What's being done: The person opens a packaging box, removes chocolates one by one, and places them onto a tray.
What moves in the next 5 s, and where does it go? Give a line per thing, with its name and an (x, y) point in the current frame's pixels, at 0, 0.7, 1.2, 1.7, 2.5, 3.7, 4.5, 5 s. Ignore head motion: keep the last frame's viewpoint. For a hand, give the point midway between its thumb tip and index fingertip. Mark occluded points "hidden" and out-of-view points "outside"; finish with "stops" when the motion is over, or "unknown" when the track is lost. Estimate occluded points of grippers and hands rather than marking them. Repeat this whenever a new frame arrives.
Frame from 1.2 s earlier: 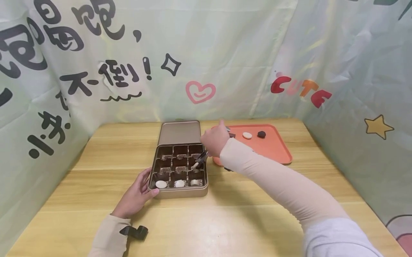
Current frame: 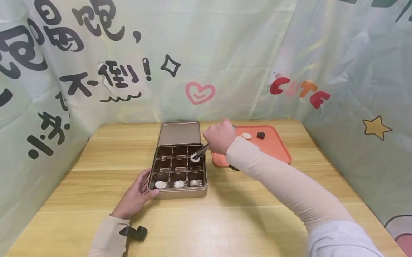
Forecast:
metal tongs: (207, 147) (215, 140) (223, 135) (235, 134) (246, 137) (246, 137) (237, 135) (218, 140)
white cone-shaped chocolate: (194, 158) (200, 148) (207, 142) (219, 138) (230, 141) stops
right hand: (215, 145) (225, 140) (232, 136) (243, 136) (254, 139) (256, 140) (246, 139) (227, 143)

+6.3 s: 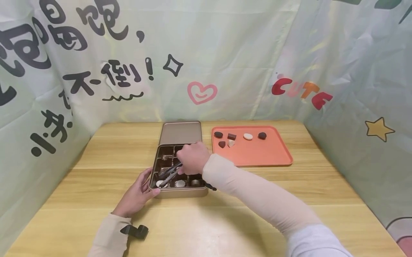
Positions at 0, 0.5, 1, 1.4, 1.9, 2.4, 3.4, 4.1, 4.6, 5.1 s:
metal tongs: (176, 170) (167, 178) (168, 176) (172, 169) (181, 162) (190, 157) (229, 151) (251, 149) (258, 149) (259, 149)
white oval chocolate: (160, 183) (160, 185) (159, 180) (161, 175) (165, 167) (173, 159) (212, 146) (236, 142) (244, 142) (244, 142)
left hand: (160, 180) (160, 180) (160, 180) (159, 180) (160, 180) (161, 182) (159, 188) stops
right hand: (184, 169) (174, 171) (179, 167) (183, 165) (190, 164) (202, 160) (240, 159) (261, 157) (267, 156) (267, 156)

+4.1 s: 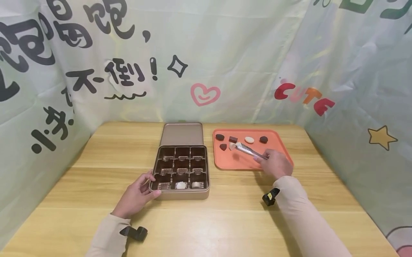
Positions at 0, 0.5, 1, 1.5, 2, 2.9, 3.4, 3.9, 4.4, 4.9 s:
metal tongs: (254, 153) (260, 153) (261, 153) (259, 150) (247, 149) (216, 161) (204, 168) (194, 170) (189, 172) (190, 170)
right hand: (263, 161) (268, 160) (269, 160) (268, 158) (255, 153) (223, 161) (212, 168) (204, 170) (198, 164) (202, 160)

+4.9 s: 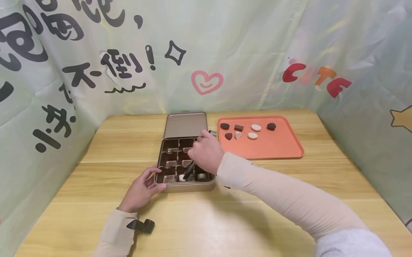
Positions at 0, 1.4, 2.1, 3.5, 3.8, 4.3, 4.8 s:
right hand: (205, 154) (208, 158) (199, 158) (206, 153) (198, 160) (198, 158) (197, 149)

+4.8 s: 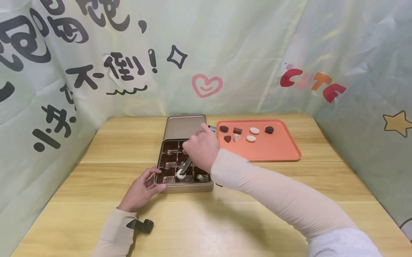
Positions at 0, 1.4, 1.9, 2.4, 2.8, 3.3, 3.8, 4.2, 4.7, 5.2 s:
metal tongs: (189, 161) (241, 136) (259, 133) (274, 132) (280, 131) (283, 128) (270, 127) (253, 132) (234, 142) (219, 161)
white round chocolate: (180, 174) (222, 147) (240, 141) (254, 140) (262, 138) (267, 138) stops
right hand: (198, 150) (249, 137) (268, 136) (282, 135) (291, 132) (294, 130) (279, 132) (263, 137) (244, 144) (229, 162)

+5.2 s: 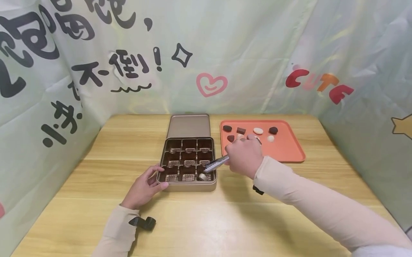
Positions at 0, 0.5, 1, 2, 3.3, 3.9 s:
metal tongs: (222, 161) (210, 171) (214, 165) (239, 140) (294, 134) (303, 137)
white tapered chocolate: (203, 176) (203, 176) (202, 171) (219, 146) (275, 131) (280, 139)
right hand: (232, 162) (222, 162) (229, 156) (249, 142) (304, 140) (312, 145)

